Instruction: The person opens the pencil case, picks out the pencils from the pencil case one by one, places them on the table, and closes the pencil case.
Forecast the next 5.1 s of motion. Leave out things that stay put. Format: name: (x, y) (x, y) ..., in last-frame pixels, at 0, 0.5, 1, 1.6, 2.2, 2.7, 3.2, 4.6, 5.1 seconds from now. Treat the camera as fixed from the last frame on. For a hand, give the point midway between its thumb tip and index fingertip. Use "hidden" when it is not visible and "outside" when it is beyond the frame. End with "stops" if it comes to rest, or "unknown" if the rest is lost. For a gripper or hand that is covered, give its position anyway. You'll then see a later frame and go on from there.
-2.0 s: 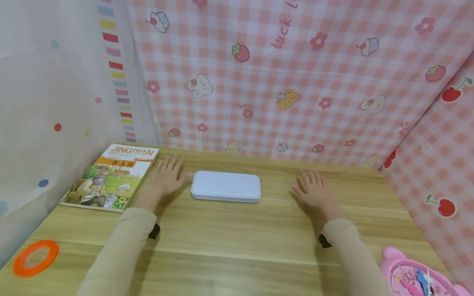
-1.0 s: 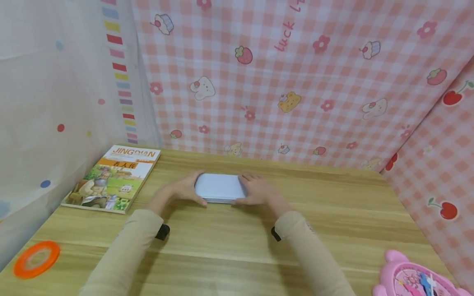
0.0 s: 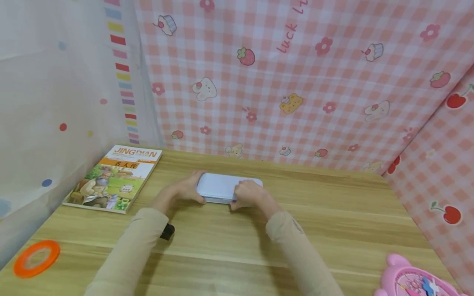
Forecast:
teal green pencil: hidden hidden hidden hidden hidden hidden (230, 177) (266, 175) (290, 178)
left hand: (206, 185) (206, 184) (205, 184) (205, 177) (205, 170) (209, 174) (209, 176) stops
right hand: (236, 200) (242, 187) (244, 183) (254, 157) (258, 154) (257, 163) (248, 177) (277, 178) (303, 183)

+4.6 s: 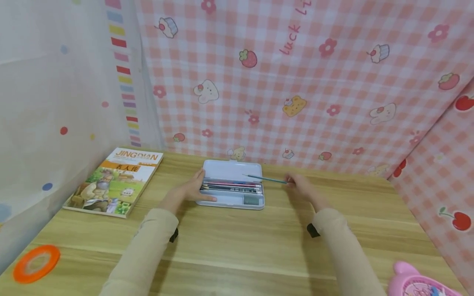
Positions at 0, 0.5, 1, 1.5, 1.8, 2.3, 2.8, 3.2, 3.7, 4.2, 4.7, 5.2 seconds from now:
teal green pencil: (268, 179) (293, 182) (292, 187) stops
red pencil: (231, 185) (231, 185) (231, 185) (231, 185) (232, 184) (234, 181) (271, 180) (291, 188) stops
right hand: (280, 181) (306, 186) (307, 189) (281, 180) (253, 184) (251, 183) (288, 182) (304, 189) (306, 191) (306, 189) (283, 187) (247, 188)

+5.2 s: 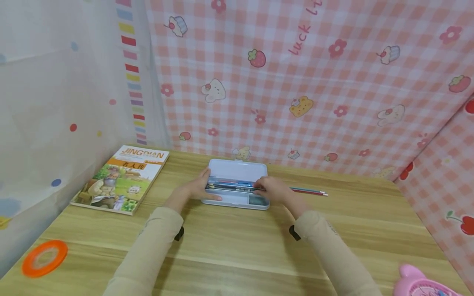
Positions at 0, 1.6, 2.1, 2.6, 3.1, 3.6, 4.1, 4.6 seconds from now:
blue-green striped pencil: (236, 187) (299, 189) (302, 191) (304, 191) (309, 193) stops
right hand: (253, 188) (310, 187) (314, 192) (314, 193) (307, 191) (270, 188) (254, 189) (255, 188)

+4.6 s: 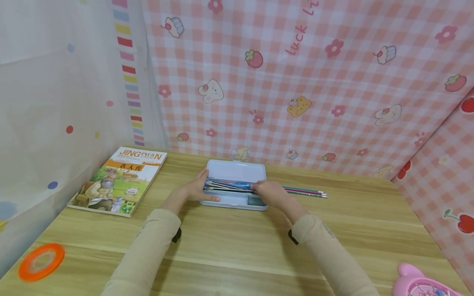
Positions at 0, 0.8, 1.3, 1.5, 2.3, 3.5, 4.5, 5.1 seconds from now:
black pencil: (236, 187) (253, 184) (282, 187) (293, 189) (297, 194) stops
dark blue pencil: hidden hidden hidden hidden (234, 188) (234, 188) (233, 187) (252, 183)
right hand: (253, 189) (271, 185) (297, 188) (306, 190) (313, 195) (261, 188) (250, 188) (272, 187)

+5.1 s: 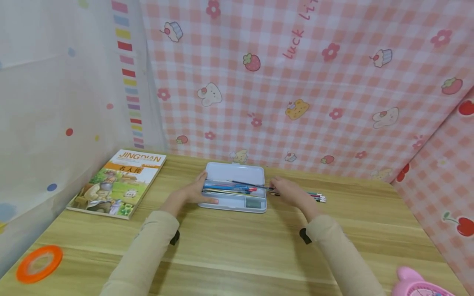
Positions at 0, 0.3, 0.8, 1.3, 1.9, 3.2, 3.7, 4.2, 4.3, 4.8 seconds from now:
dark blue pencil: (250, 185) (268, 188) (291, 193) (295, 198) (297, 199) (290, 198) stops
dark green pencil: hidden hidden hidden hidden (232, 193) (230, 193) (232, 193) (260, 191) (268, 191) (290, 196)
right hand: (270, 189) (284, 191) (306, 195) (310, 199) (305, 195) (247, 196) (250, 192) (277, 192) (282, 192) (303, 199)

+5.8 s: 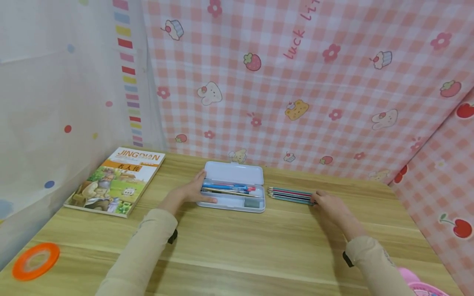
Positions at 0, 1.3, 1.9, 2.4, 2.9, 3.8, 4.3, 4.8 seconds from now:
yellow pencil: (230, 193) (228, 193) (241, 189) (273, 193) (293, 200) stops
right hand: (308, 202) (245, 195) (258, 190) (292, 193) (308, 200) (310, 204) (285, 193) (259, 176)

